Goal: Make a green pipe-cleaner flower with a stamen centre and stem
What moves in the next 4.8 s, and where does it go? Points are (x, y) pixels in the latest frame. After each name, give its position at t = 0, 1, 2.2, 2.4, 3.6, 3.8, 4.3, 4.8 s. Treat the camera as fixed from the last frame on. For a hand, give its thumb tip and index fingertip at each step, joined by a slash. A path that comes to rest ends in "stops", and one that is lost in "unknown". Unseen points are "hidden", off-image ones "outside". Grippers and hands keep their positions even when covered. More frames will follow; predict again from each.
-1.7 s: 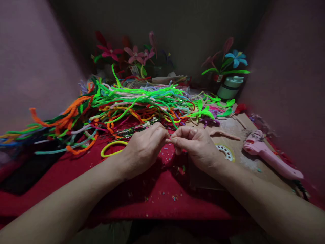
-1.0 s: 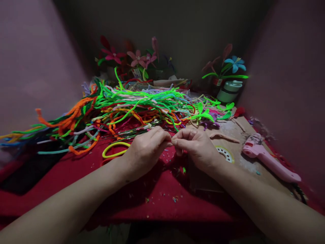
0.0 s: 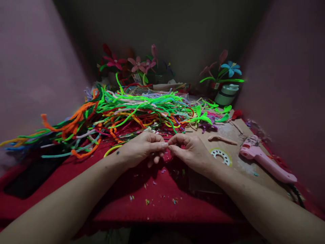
small bunch of pale flower stamens: (168, 145) (168, 145) (169, 148) (168, 148) (175, 134) (175, 133) (179, 130) (175, 133)
left hand: (171, 144)/(164, 152) (170, 149)/(164, 153) (171, 149)/(166, 156) (171, 150)/(165, 155) (154, 132)/(155, 133) (154, 138)/(157, 139) (154, 137)/(154, 141) (144, 116)/(145, 113)
right hand: (171, 145)/(168, 149) (172, 145)/(169, 148) (169, 149)/(169, 150) (169, 150)/(169, 150) (175, 135)/(179, 141) (177, 131)/(180, 136) (179, 129)/(183, 135) (176, 132)/(180, 138)

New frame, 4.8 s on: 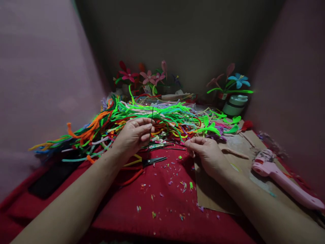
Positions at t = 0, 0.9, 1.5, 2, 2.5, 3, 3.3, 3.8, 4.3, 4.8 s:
small bunch of pale flower stamens: (183, 144) (179, 156) (179, 160) (180, 156) (178, 155) (179, 157) (178, 157) (181, 153) (179, 155) (181, 156)
thin dark green stem wire: (152, 122) (173, 158) (173, 162) hidden hidden hidden hidden hidden hidden hidden
left hand: (155, 126)/(155, 123) (175, 157)/(179, 149) (174, 161)/(175, 168) (175, 158)/(177, 160) (172, 158)/(177, 160) (178, 160)/(180, 162) (171, 161)/(173, 169) (178, 156)/(176, 164) (179, 157)/(179, 165) (182, 158)/(180, 165)
right hand: (185, 143)/(189, 149) (179, 154)/(181, 158) (181, 160)/(182, 163) (181, 155)/(182, 159) (178, 153)/(183, 163) (180, 158)/(181, 162) (178, 157)/(184, 163) (181, 149)/(184, 157) (182, 154)/(182, 158) (182, 153)/(183, 158)

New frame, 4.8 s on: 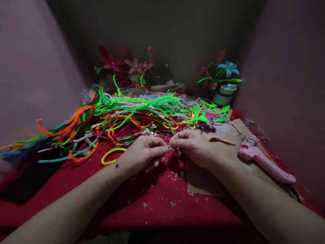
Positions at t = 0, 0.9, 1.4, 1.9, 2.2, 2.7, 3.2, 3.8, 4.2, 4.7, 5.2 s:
small bunch of pale flower stamens: (170, 148) (167, 138) (167, 139) (159, 127) (155, 123) (158, 126) (162, 132) (165, 136) (165, 134) stops
thin dark green stem wire: hidden (157, 156) (155, 159) (151, 159) (147, 158) (150, 161) (151, 164) (155, 156) (155, 155) (156, 155) (153, 156)
yellow-green tape roll with white core: (218, 157) (218, 161) (216, 164) (180, 152) (169, 148) hidden hidden hidden hidden (167, 156) (168, 156)
left hand: (170, 149)/(169, 156) (166, 145)/(163, 146) (168, 147)/(164, 146) (160, 136)/(164, 135) (156, 132)/(157, 131) (160, 135)/(161, 136) (163, 138)/(163, 139) (168, 140)/(166, 143) (166, 141)/(166, 145) (168, 140)/(168, 146) (166, 145)/(166, 148)
right hand: (171, 144)/(172, 149) (215, 155)/(208, 145) (215, 165)/(204, 147) (180, 145)/(174, 135) (168, 141)/(162, 138) (168, 143)/(164, 148) (169, 137)/(169, 142) (166, 139)/(167, 146) (163, 141)/(163, 147) (164, 141)/(162, 139) (165, 142)/(162, 140)

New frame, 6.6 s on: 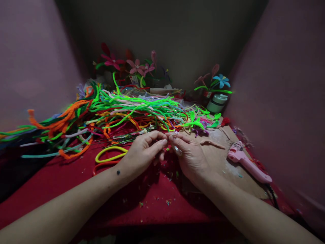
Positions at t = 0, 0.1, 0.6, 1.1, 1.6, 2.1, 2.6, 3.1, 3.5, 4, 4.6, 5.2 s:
yellow-green tape roll with white core: (176, 149) (176, 149) (174, 153) (175, 151) (174, 152) (175, 151) (175, 151) (177, 150) (176, 151) (177, 151) (177, 154) (179, 156)
left hand: (171, 142)/(170, 144) (172, 140)/(169, 144) (170, 144)/(168, 147) (171, 141)/(166, 149) (166, 147)/(172, 140) (168, 142)/(172, 142) (167, 140)/(164, 147) (168, 145)/(170, 146) (166, 144)/(169, 143) (173, 139)/(170, 150) (172, 142)/(168, 153) (171, 144)/(165, 157)
right hand: (171, 138)/(169, 135) (170, 138)/(170, 135) (168, 142)/(167, 137) (170, 140)/(172, 141) (171, 138)/(170, 136) (171, 138)/(169, 134) (169, 141)/(170, 137) (171, 139)/(173, 135) (171, 140)/(172, 136) (172, 140)/(171, 138) (170, 144)/(170, 136) (171, 146)/(175, 143)

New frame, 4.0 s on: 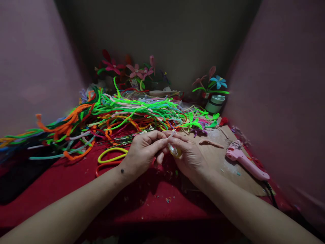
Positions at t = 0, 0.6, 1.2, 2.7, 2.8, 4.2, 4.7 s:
left hand: (171, 139)/(168, 149) (169, 141)/(166, 152) (169, 143)/(164, 156) (167, 141)/(167, 148) (169, 141)/(168, 150) (167, 142)/(163, 151) (167, 142)/(164, 151)
right hand: (170, 139)/(169, 138) (168, 143)/(168, 136) (169, 145)/(172, 142) (169, 140)/(170, 139) (170, 141)/(171, 138) (166, 148)/(167, 137) (168, 141)/(166, 140)

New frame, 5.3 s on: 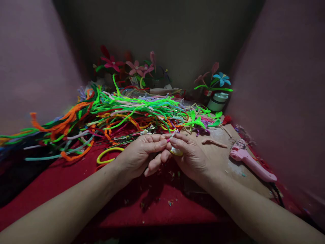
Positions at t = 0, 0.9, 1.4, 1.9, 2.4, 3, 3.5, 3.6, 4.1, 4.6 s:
left hand: (170, 142)/(170, 151) (171, 145)/(174, 158) (169, 144)/(171, 154) (164, 146)/(167, 149) (170, 142)/(168, 153) (168, 144)/(171, 154) (164, 143)/(165, 145) (163, 144)/(165, 144) (170, 141)/(167, 147) (171, 144)/(168, 154)

